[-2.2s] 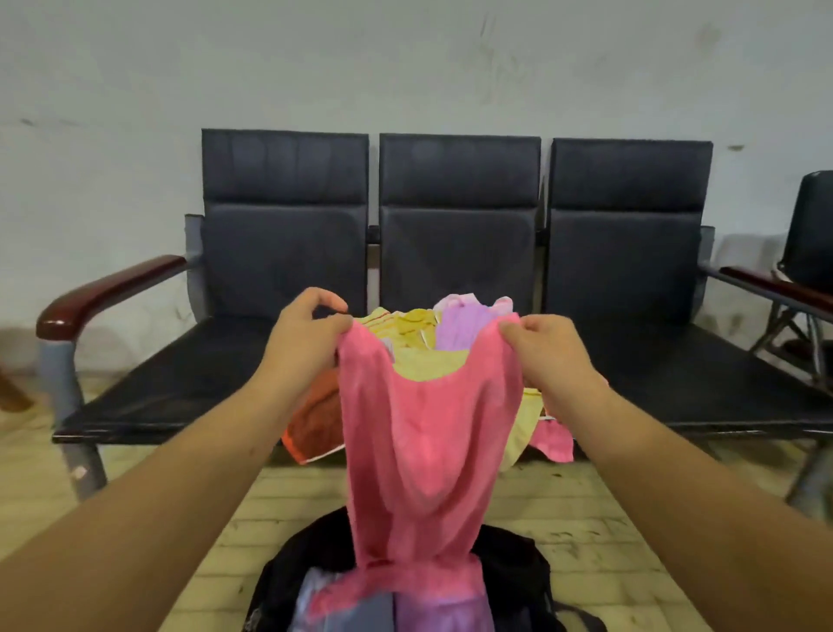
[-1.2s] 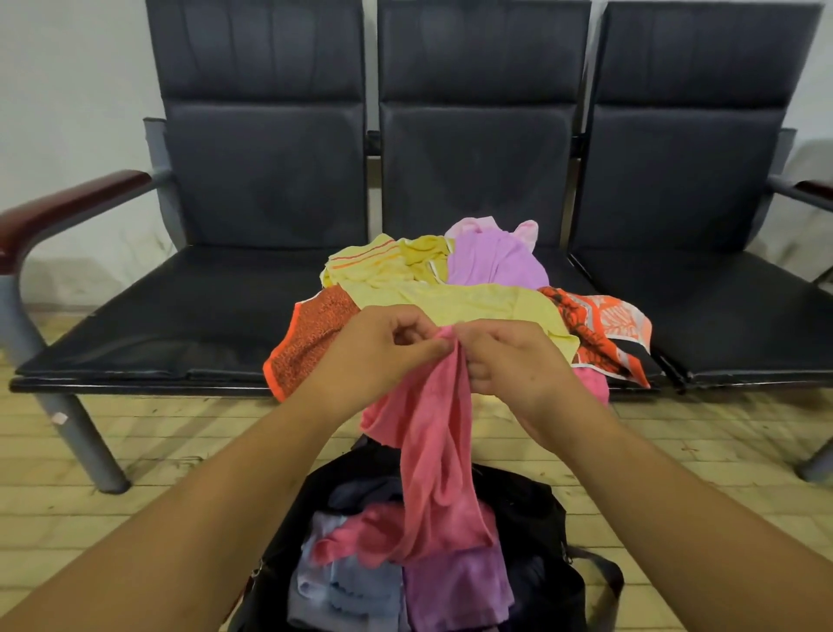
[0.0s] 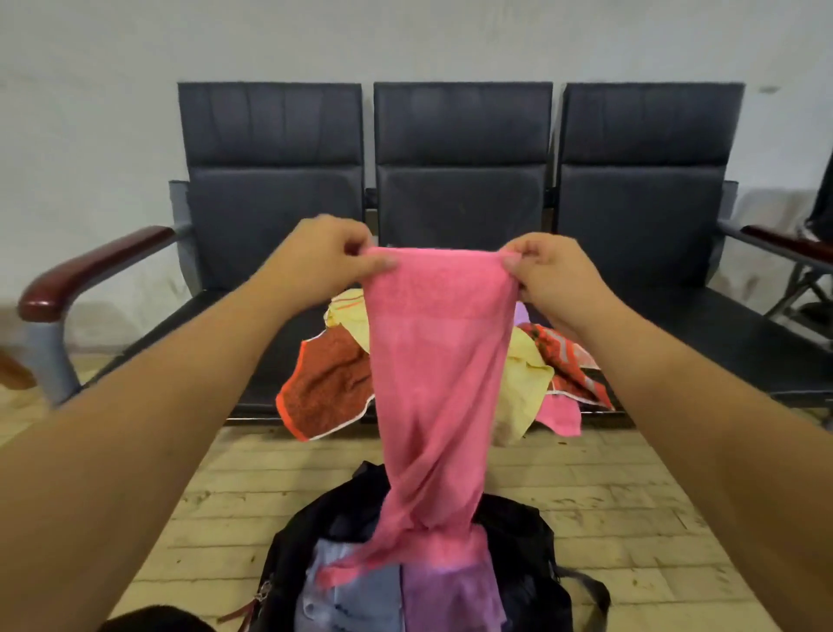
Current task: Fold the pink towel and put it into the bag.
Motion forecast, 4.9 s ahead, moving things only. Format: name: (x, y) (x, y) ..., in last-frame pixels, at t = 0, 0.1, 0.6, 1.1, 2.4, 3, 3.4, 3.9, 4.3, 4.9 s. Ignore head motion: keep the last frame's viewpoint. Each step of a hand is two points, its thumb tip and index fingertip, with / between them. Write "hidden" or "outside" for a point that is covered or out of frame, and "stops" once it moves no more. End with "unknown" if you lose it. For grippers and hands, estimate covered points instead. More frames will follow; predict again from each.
pink towel: (436, 397) (436, 350) (432, 328) (430, 416) (453, 423) (468, 458) (447, 447) (447, 446) (454, 449) (450, 428)
left hand: (399, 263)/(365, 275) (388, 158)/(363, 166) (348, 116)/(334, 97) (384, 257)/(425, 261) (432, 351)/(463, 352) (448, 391)/(446, 404) (415, 337)/(445, 336) (408, 361)/(419, 366) (424, 383)/(441, 376) (402, 351)/(405, 335)
right hand: (505, 268)/(492, 271) (518, 171)/(502, 175) (516, 108)/(488, 116) (465, 235)/(448, 234) (504, 336)/(466, 357) (490, 343)/(468, 343) (510, 338)/(461, 363) (487, 356)/(475, 353) (503, 356)/(499, 364) (503, 363)/(496, 355)

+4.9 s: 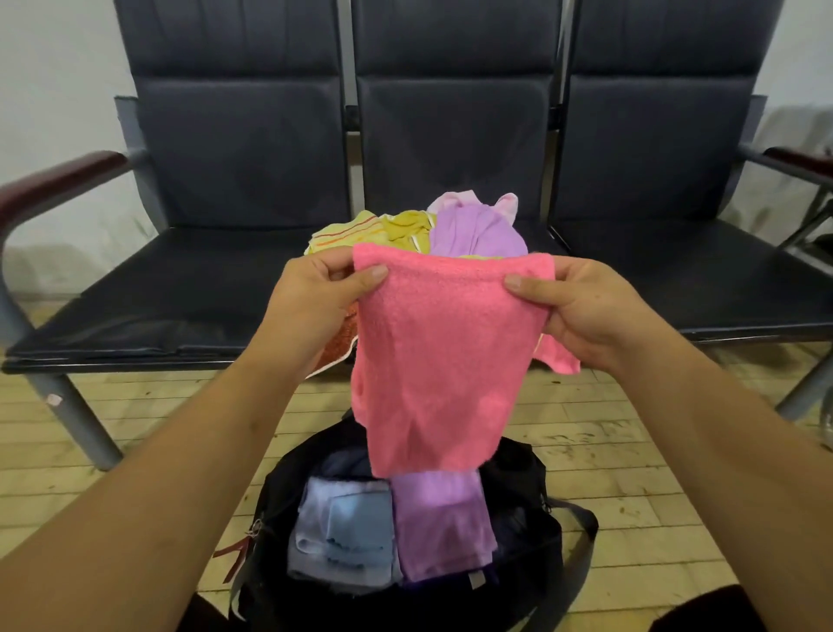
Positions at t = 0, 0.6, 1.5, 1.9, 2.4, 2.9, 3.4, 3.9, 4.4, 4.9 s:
pink towel: (442, 358) (448, 356) (428, 381) (475, 376) (449, 357) (454, 337) (449, 329) (452, 340) (375, 513) (353, 534)
left hand: (385, 270)/(388, 252) (375, 250)/(365, 262) (387, 250)/(416, 260) (434, 324)/(447, 304) (394, 268)/(411, 277) (408, 287)/(419, 278) (391, 277)/(402, 268) (401, 314)/(397, 280) (339, 487)/(336, 454) (298, 533)/(289, 527)
right hand: (504, 283)/(496, 276) (506, 247)/(508, 238) (461, 333)/(434, 325) (492, 259)/(462, 262) (490, 289)/(459, 295) (494, 281)/(482, 277) (489, 287)/(493, 276) (488, 294)/(477, 294) (395, 499)/(398, 494) (392, 543)/(397, 528)

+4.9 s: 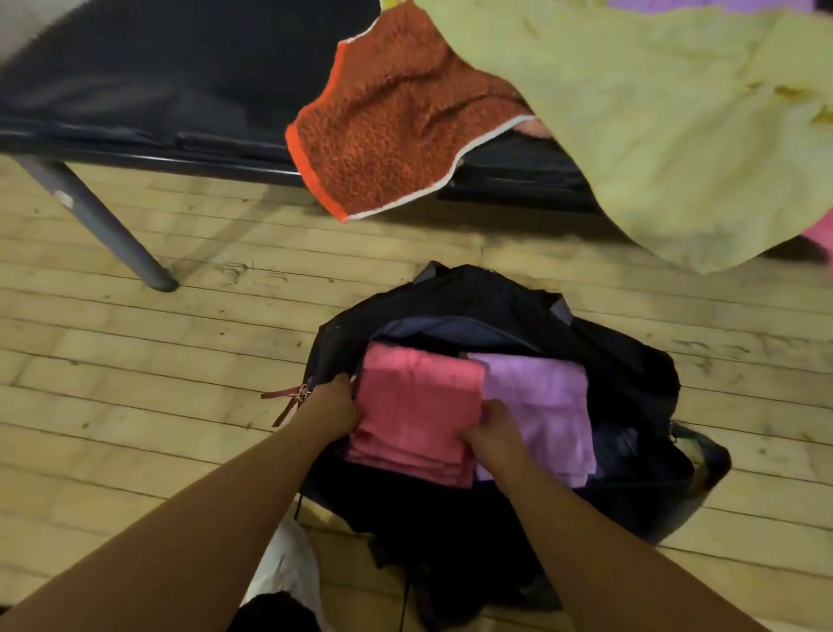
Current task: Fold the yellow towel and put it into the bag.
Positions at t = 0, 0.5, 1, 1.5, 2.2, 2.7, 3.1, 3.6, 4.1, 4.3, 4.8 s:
pale yellow striped towel: (677, 117) (677, 117) (690, 102) (765, 18) hidden hidden hidden hidden hidden hidden hidden
left hand: (354, 404)/(344, 393) (482, 122)/(477, 151) (650, 133)/(652, 92) outside unknown
right hand: (464, 437)/(470, 419) (615, 222)/(610, 238) (765, 125)/(828, 97) outside unknown

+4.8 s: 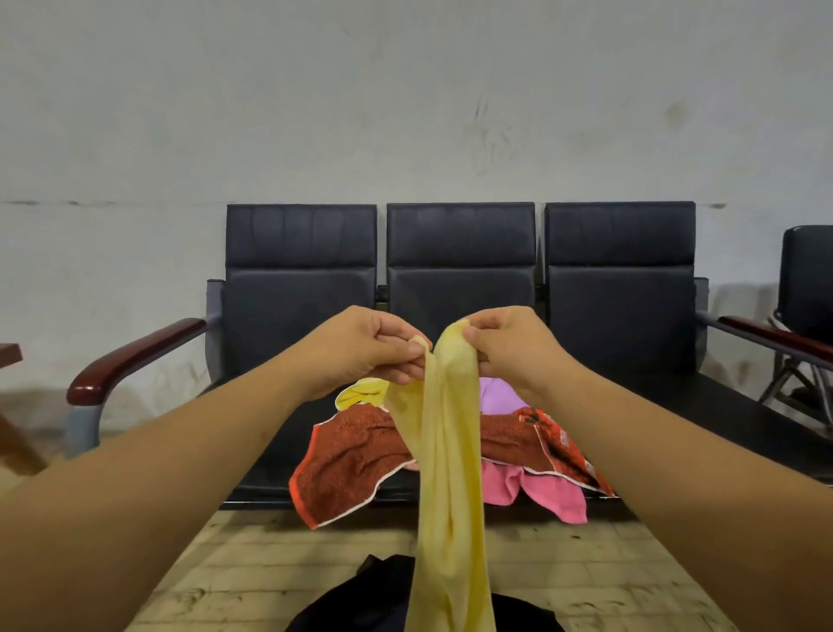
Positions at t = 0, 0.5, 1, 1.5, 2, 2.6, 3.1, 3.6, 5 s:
pale yellow striped towel: (449, 482) (419, 478) (429, 488) (444, 472) (430, 455) (488, 495) (454, 515) (444, 519) (423, 526)
left hand: (418, 350)/(432, 348) (431, 338)/(423, 337) (433, 366)/(427, 368) (374, 330)/(369, 338) (376, 272)/(378, 272) (450, 450)/(448, 452) (439, 438)/(457, 447) (384, 398)/(418, 402) (389, 409)/(415, 413)
right hand: (463, 333)/(451, 334) (438, 341)/(425, 343) (446, 342)/(432, 347) (494, 316)/(490, 313) (509, 258)/(495, 259) (485, 304)/(466, 304) (487, 373)/(472, 364) (443, 469)/(424, 466) (464, 452)/(440, 437)

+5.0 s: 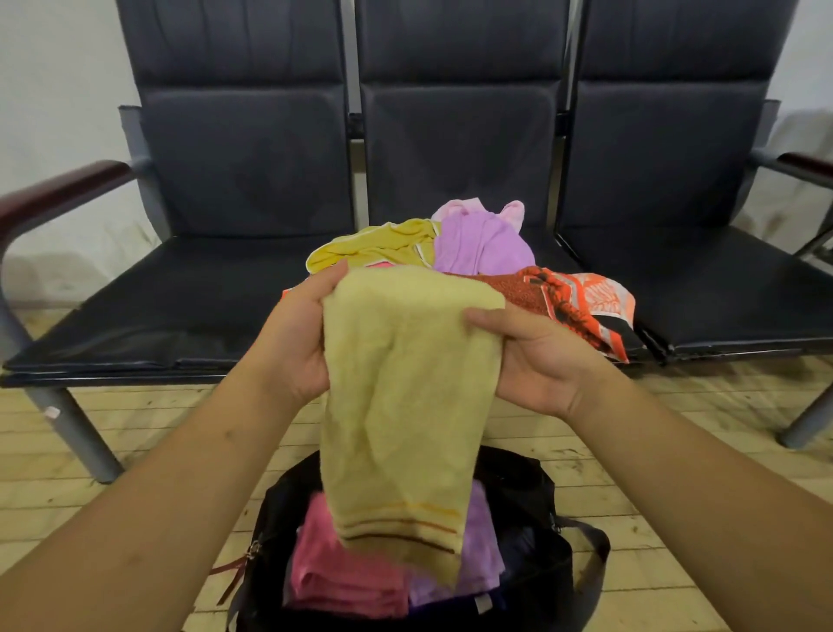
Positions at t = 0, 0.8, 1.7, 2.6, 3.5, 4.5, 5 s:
pale yellow striped towel: (404, 410) (410, 391) (435, 388) (454, 392) (439, 378) (423, 411) (445, 375)
left hand: (353, 262)/(393, 268) (396, 280)/(422, 273) (374, 286)/(345, 269) (379, 310)/(389, 299) (362, 257)/(369, 281) (382, 280)/(410, 280) (373, 257)/(447, 292)
right hand: (460, 319)/(427, 300) (493, 286)/(456, 287) (494, 296)/(492, 290) (504, 282)/(523, 295) (483, 262)/(457, 281) (511, 282)/(434, 329) (491, 285)/(449, 293)

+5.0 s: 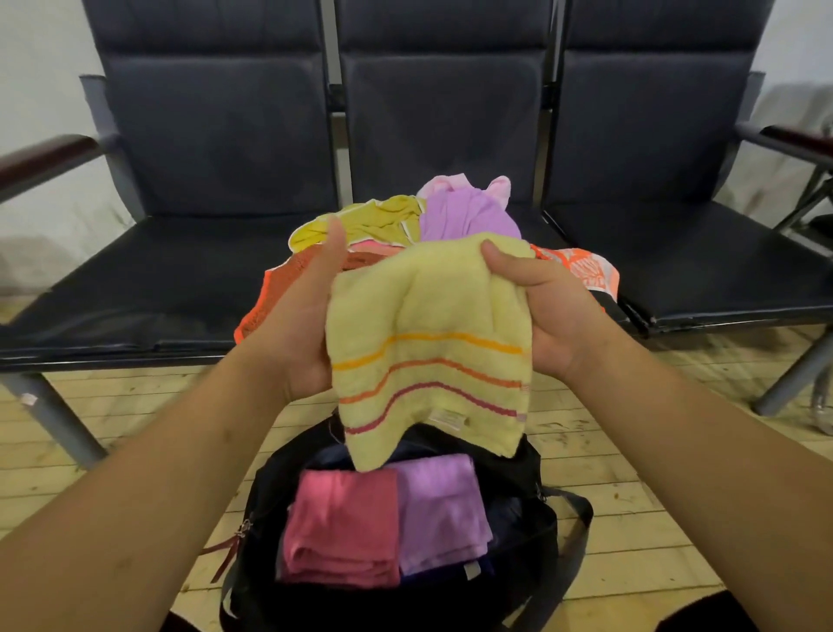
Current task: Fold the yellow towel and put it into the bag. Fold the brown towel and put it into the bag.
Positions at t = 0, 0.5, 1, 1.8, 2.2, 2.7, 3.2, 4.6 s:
pale yellow striped towel: (429, 345) (422, 337) (441, 342) (448, 354) (440, 482) (441, 502) (440, 510) (437, 494)
brown towel with orange trim: (286, 284) (286, 284) (286, 284) (286, 284) (286, 284) (286, 284) (286, 284) (397, 273)
left hand: (353, 223)/(431, 261) (384, 261)/(406, 264) (403, 293)/(419, 286) (393, 309)/(399, 283) (408, 448)/(387, 429) (398, 483)/(393, 474) (403, 513)/(387, 521) (317, 345)/(313, 322)
right hand: (476, 253)/(434, 263) (470, 291)/(440, 294) (486, 301)/(463, 292) (486, 307)/(473, 303) (464, 458)/(464, 446) (464, 471)/(467, 462) (486, 504)/(497, 509) (349, 320)/(345, 315)

